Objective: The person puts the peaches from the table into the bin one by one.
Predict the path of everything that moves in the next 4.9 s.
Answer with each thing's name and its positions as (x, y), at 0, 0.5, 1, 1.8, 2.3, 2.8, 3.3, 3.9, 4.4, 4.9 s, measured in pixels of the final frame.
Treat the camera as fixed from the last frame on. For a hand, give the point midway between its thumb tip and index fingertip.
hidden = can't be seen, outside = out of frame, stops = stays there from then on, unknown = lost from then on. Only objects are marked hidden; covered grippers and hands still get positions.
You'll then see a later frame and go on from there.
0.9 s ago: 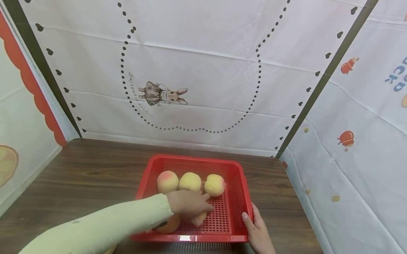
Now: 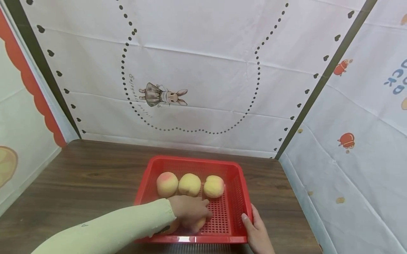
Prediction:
yellow peach: (105, 248) (105, 248) (105, 248) (105, 248) (101, 244) (102, 241) (102, 233) (110, 210) (146, 194) (180, 189)
left hand: (193, 226) (197, 220) (196, 203) (131, 207) (115, 237) (113, 235) (112, 228) (118, 208) (152, 192) (182, 193)

